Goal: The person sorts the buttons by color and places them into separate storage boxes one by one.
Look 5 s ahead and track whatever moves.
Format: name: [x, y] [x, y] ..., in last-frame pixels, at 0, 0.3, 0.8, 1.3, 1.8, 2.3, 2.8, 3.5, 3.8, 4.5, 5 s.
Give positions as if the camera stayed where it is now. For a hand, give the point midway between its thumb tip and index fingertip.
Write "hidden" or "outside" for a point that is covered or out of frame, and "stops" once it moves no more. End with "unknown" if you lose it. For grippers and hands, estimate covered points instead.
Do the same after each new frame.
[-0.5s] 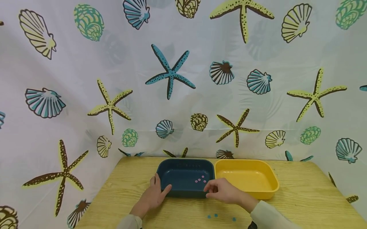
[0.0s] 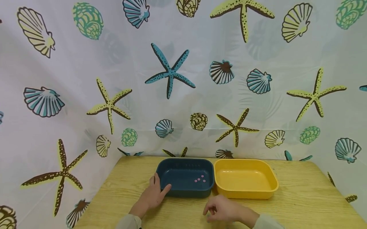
small pink button: hidden hidden hidden hidden hidden hidden hidden [209, 202] [207, 194] [203, 181] [202, 176]
right hand: [194, 207] [193, 215] [193, 218] [193, 219] [192, 219] [194, 218] [197, 212] [196, 192] [195, 186] [191, 173] [192, 171]

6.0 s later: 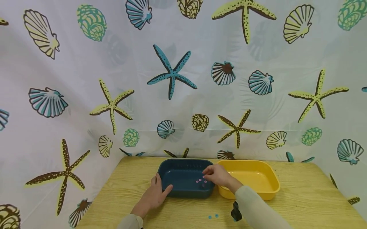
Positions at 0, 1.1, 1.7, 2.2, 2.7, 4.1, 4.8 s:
right hand: [192, 169] [192, 193] [190, 216] [188, 220] [187, 221] [187, 221] [191, 215]

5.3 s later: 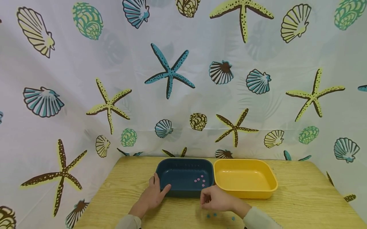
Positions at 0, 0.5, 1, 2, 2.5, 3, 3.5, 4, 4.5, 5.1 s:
small pink button: hidden [203, 192] [201, 180] [194, 170] [190, 177] [186, 184] stops
left hand: [156, 172] [156, 172] [156, 172] [156, 172] [156, 172] [156, 172] [156, 171] [166, 169] [190, 191] [198, 206]
right hand: [190, 196] [191, 183] [189, 174] [183, 164] [183, 163] [189, 166] [201, 169] [223, 170] [244, 172] [250, 172]

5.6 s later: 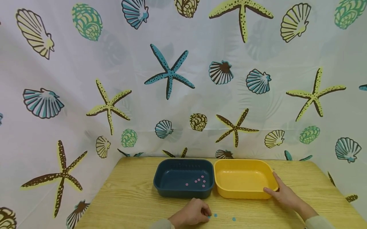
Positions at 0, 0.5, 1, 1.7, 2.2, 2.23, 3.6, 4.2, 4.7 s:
small blue button: [209, 217] hidden hidden [216, 200] [215, 185] [215, 185] hidden hidden [219, 182]
left hand: [198, 208] [197, 208] [198, 207] [203, 191] [203, 178] [203, 177] [208, 168] [210, 166] [210, 165]

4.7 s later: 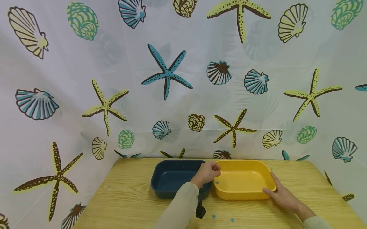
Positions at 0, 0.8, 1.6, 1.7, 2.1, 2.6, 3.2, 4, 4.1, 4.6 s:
small blue button: [214, 216] [214, 216] [214, 216] [214, 216] [214, 216] hidden hidden [222, 196] [221, 194] [223, 184]
left hand: [208, 166] [211, 195] [203, 204] [202, 204] [202, 207] [201, 207] [201, 205] [210, 189] [210, 187] [210, 177]

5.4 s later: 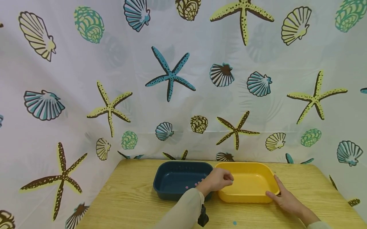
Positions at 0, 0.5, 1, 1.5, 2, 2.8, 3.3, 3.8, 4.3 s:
left hand: [219, 175] [220, 174] [219, 174] [218, 172] [217, 181] [210, 211] [208, 224] stops

